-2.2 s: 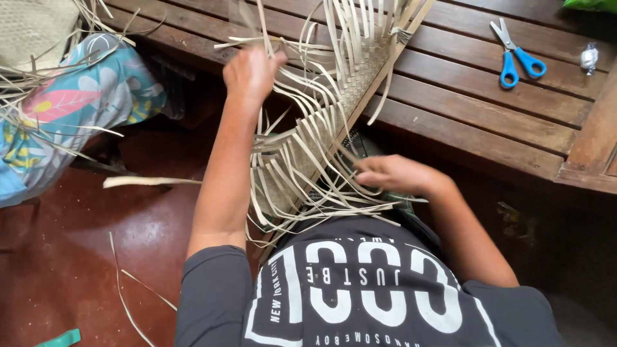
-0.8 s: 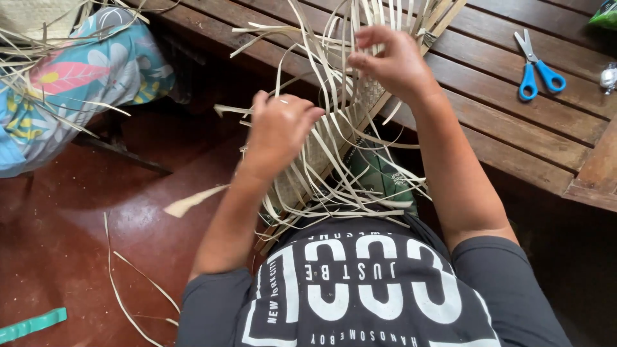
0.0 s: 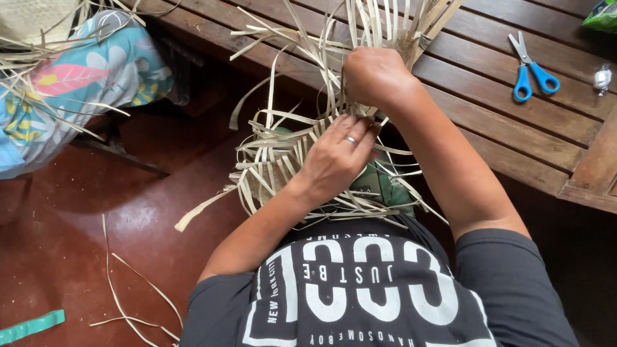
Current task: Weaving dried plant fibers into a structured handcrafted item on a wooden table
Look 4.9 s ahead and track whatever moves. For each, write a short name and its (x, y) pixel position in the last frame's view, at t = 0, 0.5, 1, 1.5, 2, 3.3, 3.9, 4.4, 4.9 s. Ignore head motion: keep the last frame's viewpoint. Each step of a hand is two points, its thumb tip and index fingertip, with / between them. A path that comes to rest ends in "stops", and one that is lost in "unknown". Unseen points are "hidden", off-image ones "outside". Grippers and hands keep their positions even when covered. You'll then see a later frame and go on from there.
partly woven palm-leaf piece on wooden sticks: (333, 125) (337, 122) (345, 123) (344, 127) stops
left hand: (371, 148)/(373, 126) (377, 149)/(362, 114) (371, 197)/(405, 138) (342, 98)/(344, 101) (300, 104)/(300, 101) (332, 123)/(322, 133) (332, 128)/(324, 134) (332, 130)/(324, 135) (331, 132)/(328, 137)
right hand: (360, 81)/(362, 90) (347, 87)/(357, 94) (303, 203)/(282, 191) (350, 107)/(355, 100) (352, 112)/(360, 108) (361, 131)/(352, 117) (357, 116)/(351, 131) (358, 112)/(353, 117) (336, 121)/(340, 118)

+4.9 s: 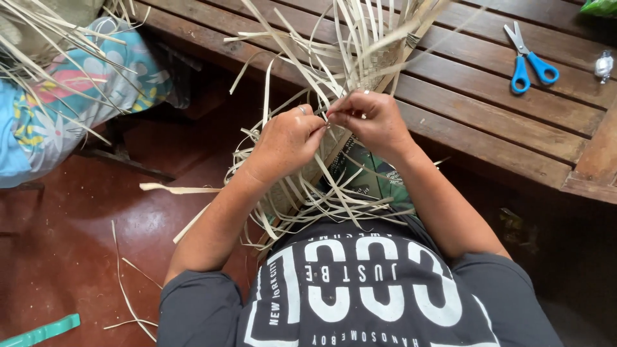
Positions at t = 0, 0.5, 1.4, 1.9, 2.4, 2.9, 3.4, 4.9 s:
left hand: (321, 130)/(318, 135) (325, 130)/(325, 138) (319, 125)/(317, 129) (326, 129)/(327, 134) (323, 126)/(330, 123) (324, 120)/(326, 123) (324, 120)/(323, 121) (335, 113)/(327, 119)
right hand: (324, 118)/(328, 115) (338, 156)/(339, 150) (328, 149)/(339, 154) (349, 119)/(349, 118) (326, 113)/(330, 111) (334, 140)/(337, 134) (331, 132)/(332, 130) (334, 134)/(338, 132)

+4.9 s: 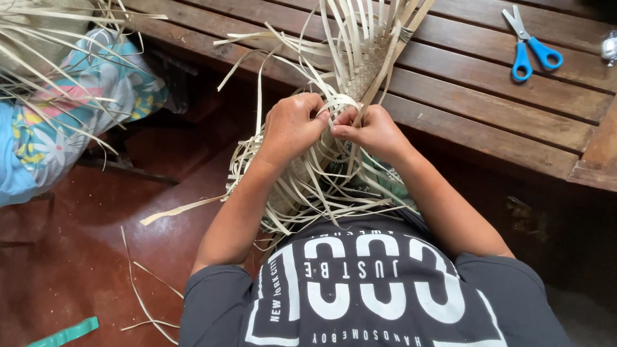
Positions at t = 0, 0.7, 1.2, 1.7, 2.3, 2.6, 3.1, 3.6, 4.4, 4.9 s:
left hand: (328, 115)/(320, 121) (331, 115)/(326, 118) (330, 112)/(326, 116) (334, 112)/(326, 112) (335, 108)/(328, 112) (336, 106)/(329, 109) (339, 102)/(332, 105) (340, 106)/(333, 105) (338, 94)/(338, 106) (347, 91)/(335, 94)
right hand: (327, 135)/(332, 133) (336, 96)/(341, 94) (343, 145)/(346, 139) (337, 118)/(337, 118) (335, 98)/(347, 94) (346, 92)/(354, 88) (353, 98)/(362, 92) (359, 80)/(357, 83) (373, 87)/(372, 87) (345, 121)/(352, 108)

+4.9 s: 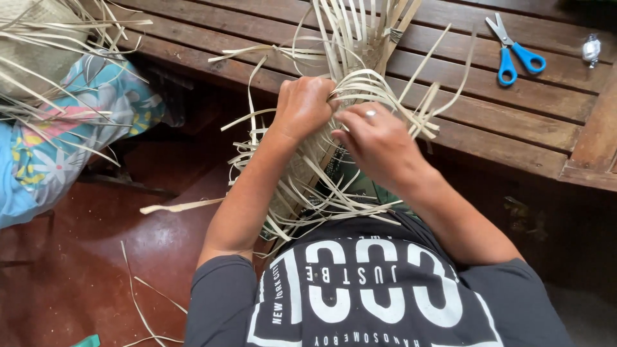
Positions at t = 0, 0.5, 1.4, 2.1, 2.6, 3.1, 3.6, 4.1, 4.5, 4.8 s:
partly woven palm-leaf piece on wooden sticks: (326, 123) (324, 125) (315, 133) (321, 131) (322, 131) (320, 130) (321, 132) (322, 134) (319, 138) (318, 138)
left hand: (340, 100)/(328, 103) (279, 83)/(267, 88) (292, 126)/(288, 133) (313, 109)/(319, 114) (295, 105)/(301, 107) (333, 151)/(340, 135) (325, 104)/(329, 109) (296, 109)/(296, 105) (272, 56)/(273, 54) (340, 101)/(336, 101)
right hand: (338, 129)/(343, 116) (356, 154)/(366, 156) (323, 111)/(320, 104) (340, 98)/(330, 100) (332, 99)/(331, 108) (298, 115)/(304, 119) (339, 106)/(340, 103) (336, 114)/(334, 110) (337, 113)/(340, 112) (347, 108)/(349, 112)

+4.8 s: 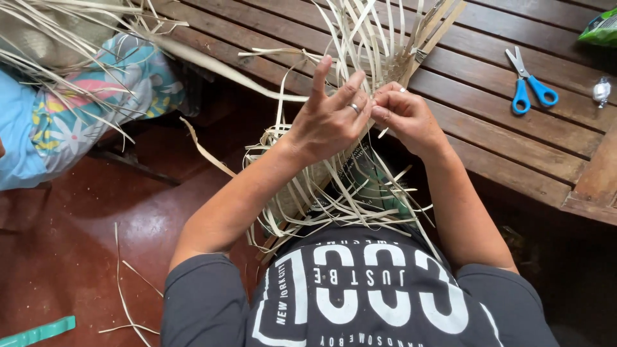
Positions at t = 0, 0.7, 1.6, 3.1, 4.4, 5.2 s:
partly woven palm-leaf piece on wooden sticks: (341, 135) (344, 133) (343, 133) (347, 129) (354, 126) (351, 125)
left hand: (368, 102)/(365, 101) (348, 124)/(325, 122) (330, 127)/(320, 136) (348, 110)/(335, 112) (338, 112)/(345, 113) (358, 114)/(356, 123)
right hand: (372, 110)/(373, 114) (352, 126)/(354, 123) (374, 97)/(378, 80) (351, 112)/(352, 108) (360, 103)/(363, 98) (358, 112)/(361, 107)

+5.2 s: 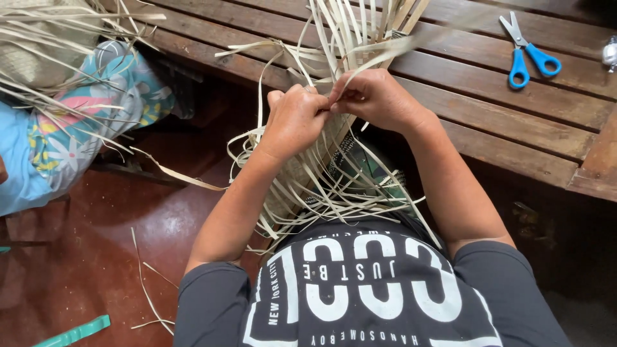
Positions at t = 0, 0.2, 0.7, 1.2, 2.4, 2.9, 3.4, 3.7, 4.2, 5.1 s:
partly woven palm-leaf piece on wooden sticks: (326, 123) (328, 124) (333, 123) (333, 124) (337, 122) (336, 121) (338, 119) (336, 121) (332, 125) (330, 124)
left hand: (333, 110)/(333, 120) (331, 115)/(335, 122) (335, 114)/(336, 125) (334, 114)/(338, 120) (341, 117)/(338, 123) (341, 111)/(342, 116) (343, 110)/(341, 115) (343, 110)/(336, 112) (340, 101)/(337, 111) (352, 97)/(340, 114)
right hand: (332, 109)/(333, 104) (331, 102)/(336, 98) (343, 95)/(347, 95) (343, 133)/(346, 132) (352, 97)/(351, 94) (344, 95)/(346, 88) (352, 132)/(356, 126) (351, 126)/(353, 121) (367, 90)/(380, 73) (365, 122)/(375, 106)

